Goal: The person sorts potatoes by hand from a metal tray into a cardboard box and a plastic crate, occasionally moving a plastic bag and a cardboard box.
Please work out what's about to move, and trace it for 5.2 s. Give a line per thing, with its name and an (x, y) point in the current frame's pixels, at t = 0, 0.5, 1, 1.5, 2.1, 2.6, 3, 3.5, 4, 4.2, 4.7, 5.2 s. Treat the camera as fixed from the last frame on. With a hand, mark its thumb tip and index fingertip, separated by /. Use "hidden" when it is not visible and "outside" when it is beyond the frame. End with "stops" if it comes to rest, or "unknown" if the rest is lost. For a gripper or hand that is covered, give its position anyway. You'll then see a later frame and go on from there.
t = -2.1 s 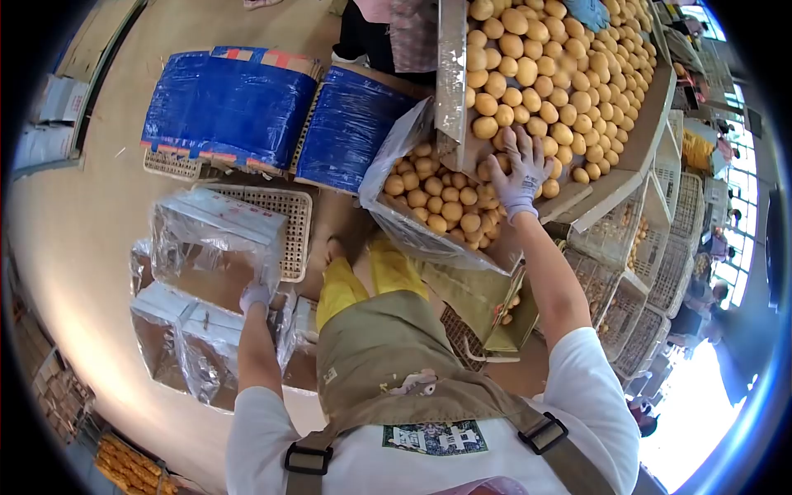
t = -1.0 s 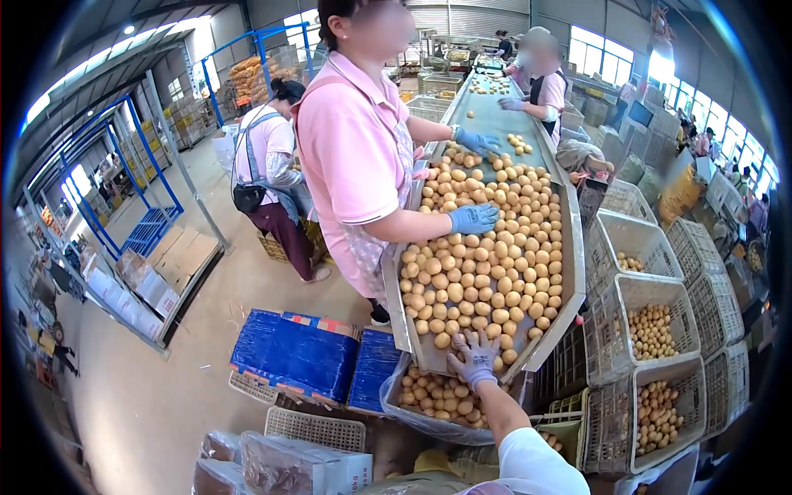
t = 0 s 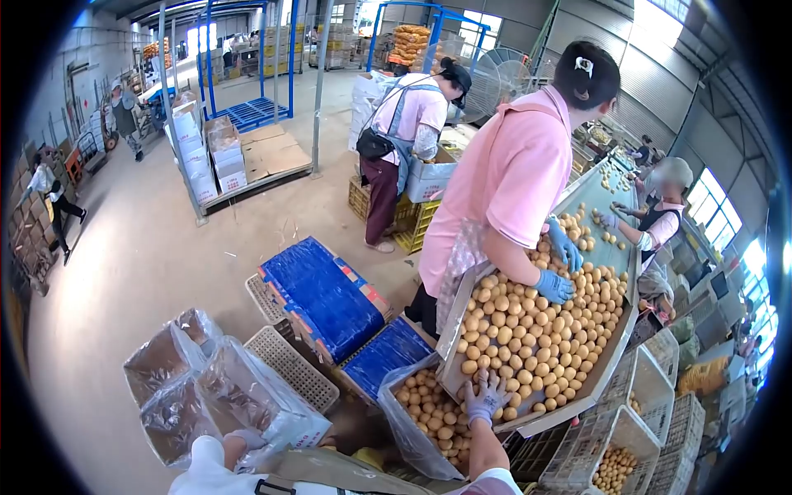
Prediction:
plastic-lined white cardboard box: (257, 402) (248, 398) (245, 402) (261, 407) (257, 400) (243, 397) (292, 371) (379, 382) (453, 419) (455, 423) (457, 416) (458, 412)
left hand: (268, 445)/(260, 439) (267, 441)/(262, 438) (265, 443)/(261, 439) (268, 440)/(261, 437) (267, 440)/(259, 437) (267, 433)/(263, 431) (281, 370)/(278, 372) (414, 420)/(402, 423) (465, 454)/(469, 444) (414, 423)/(422, 422) (436, 429)/(437, 425) (456, 369)/(473, 394)
right hand: (467, 385)/(484, 370) (469, 384)/(485, 370) (469, 383)/(485, 369) (469, 383)/(486, 369) (469, 384)/(486, 369) (470, 383)/(486, 368) (469, 381)/(485, 366) (474, 380)/(487, 366) (475, 381)/(488, 366) (475, 381)/(488, 366) (476, 379)/(489, 364) (476, 402)/(492, 381)

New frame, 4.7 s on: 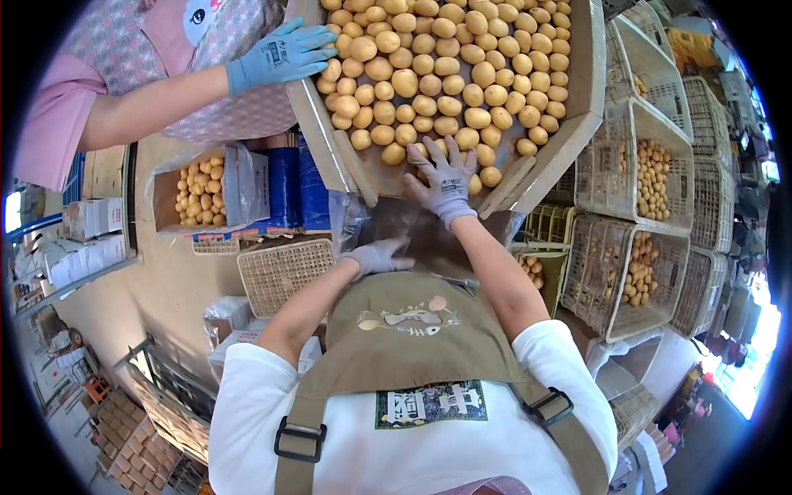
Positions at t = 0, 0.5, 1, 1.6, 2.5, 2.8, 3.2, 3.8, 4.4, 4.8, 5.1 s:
yellow potato: hidden hidden hidden hidden hidden hidden hidden hidden (436, 65) (457, 143) (478, 186)
left hand: (416, 256)/(418, 238) (380, 172)/(426, 179) (393, 176)/(423, 178) (390, 180)/(415, 179) (380, 173)/(416, 178) (400, 184)/(417, 184) (386, 177)/(416, 181) (370, 169)/(419, 171) stops
right hand: (410, 176)/(410, 147) (431, 206)/(432, 164) (410, 181)/(396, 158) (434, 207)/(429, 179) (530, 166)/(544, 138) (471, 138)/(483, 123) (458, 159)/(459, 141) (483, 99)/(492, 87) (420, 93)/(435, 76) (473, 147)/(461, 123) (490, 189)/(485, 164)

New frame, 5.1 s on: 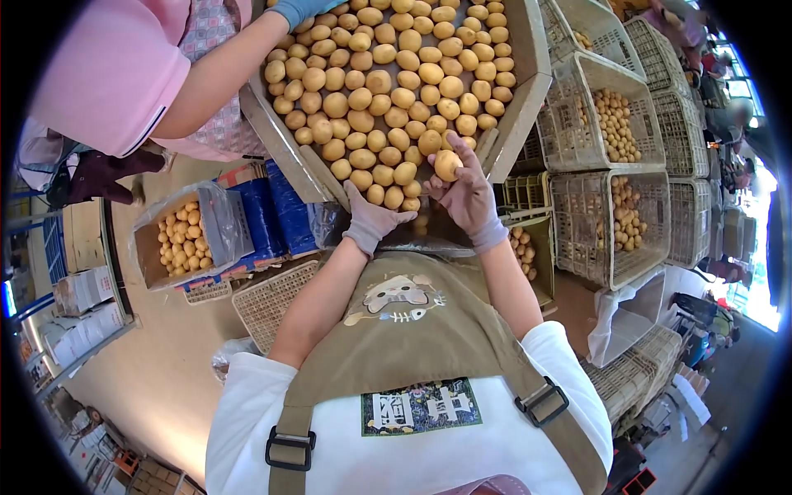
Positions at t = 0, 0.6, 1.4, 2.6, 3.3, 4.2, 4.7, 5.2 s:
yellow potato: (448, 165) (460, 175) (473, 173) (476, 170) (443, 154) (505, 112) hidden hidden
right hand: (459, 164)/(450, 143) (461, 176)/(452, 160) (473, 175)/(471, 149) (458, 185)/(473, 147) (435, 165)/(453, 131) (511, 118)/(516, 105) (461, 178)/(467, 155) (429, 183)/(429, 161)

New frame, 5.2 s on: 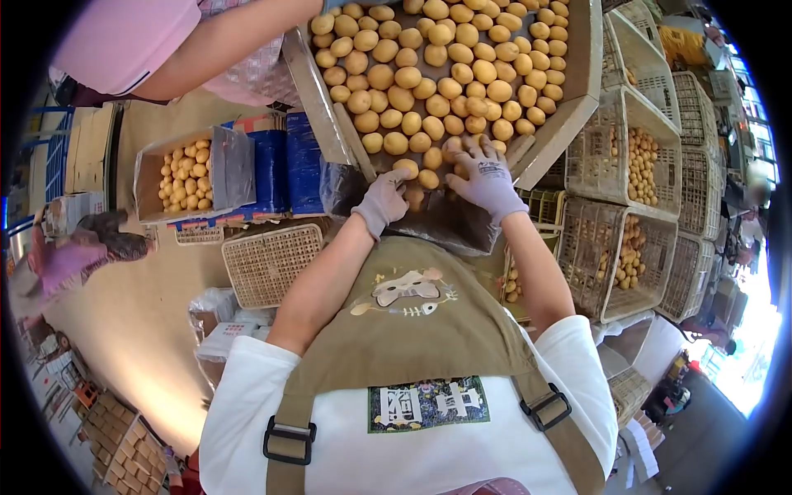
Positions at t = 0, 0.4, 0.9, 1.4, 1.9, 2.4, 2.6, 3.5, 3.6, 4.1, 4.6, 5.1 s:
yellow potato: hidden hidden hidden (478, 128) (518, 150) hidden hidden hidden hidden hidden hidden hidden
left hand: (403, 168)/(409, 166) (377, 149)/(410, 150) (400, 160)/(412, 157) (373, 147)/(410, 150) (372, 146)/(414, 145) (391, 150)/(418, 155) (386, 153)/(406, 161) (378, 151)/(412, 155) (380, 150)/(415, 154) (401, 153)/(423, 143) (402, 158)/(428, 149) (378, 149)/(410, 158)
right hand: (457, 171)/(462, 150) (454, 170)/(459, 137) (477, 127)/(485, 118) (472, 129)/(474, 114) (516, 164)/(527, 135) (473, 171)/(476, 150) (457, 157)/(465, 135) (459, 154)/(460, 132) (463, 151)/(466, 134) (483, 131)/(497, 104) (468, 186)/(470, 167) (446, 166)/(448, 150)

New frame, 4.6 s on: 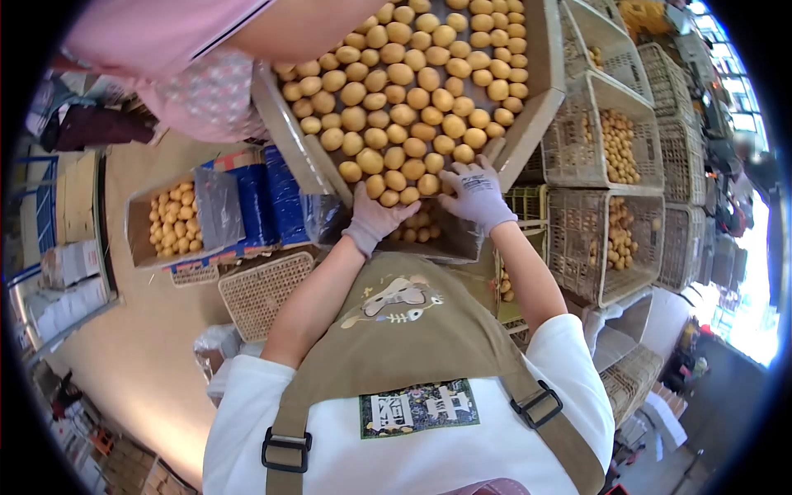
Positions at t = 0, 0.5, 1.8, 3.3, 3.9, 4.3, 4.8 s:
yellow potato: hidden hidden hidden (439, 87) (460, 87) (449, 107) hidden
left hand: (377, 180)/(401, 167) (354, 174)/(387, 178) (350, 175)/(384, 169) (356, 175)/(393, 170) (350, 175)/(394, 173) (352, 173)/(400, 175) (345, 175)/(386, 170)
right hand: (445, 198)/(445, 178) (421, 182)/(422, 165) (426, 175)/(424, 150) (439, 81)/(441, 65) (457, 95)/(470, 72) (486, 138)/(472, 126) (358, 189)/(358, 170)

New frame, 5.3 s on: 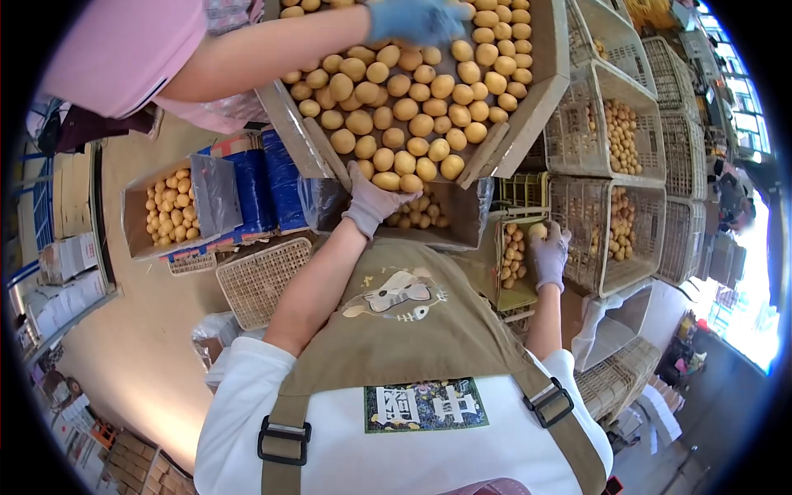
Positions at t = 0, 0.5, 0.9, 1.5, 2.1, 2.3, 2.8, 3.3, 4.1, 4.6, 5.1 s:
small yellow potato: hidden (442, 128) (572, 128) (583, 127) hidden hidden hidden hidden hidden hidden hidden
round yellow potato: hidden hidden hidden (452, 126) (448, 124) (479, 143) (565, 158) hidden hidden hidden hidden
right hand: (538, 235)/(548, 223) (433, 133)/(445, 126) (546, 132)/(549, 125) (545, 140)/(547, 122) (447, 138)/(454, 114) (472, 155)/(488, 135) (550, 158)/(581, 154) (516, 181)/(526, 160) (420, 136)/(412, 121) (442, 130)/(433, 114) (652, 161)/(656, 150)

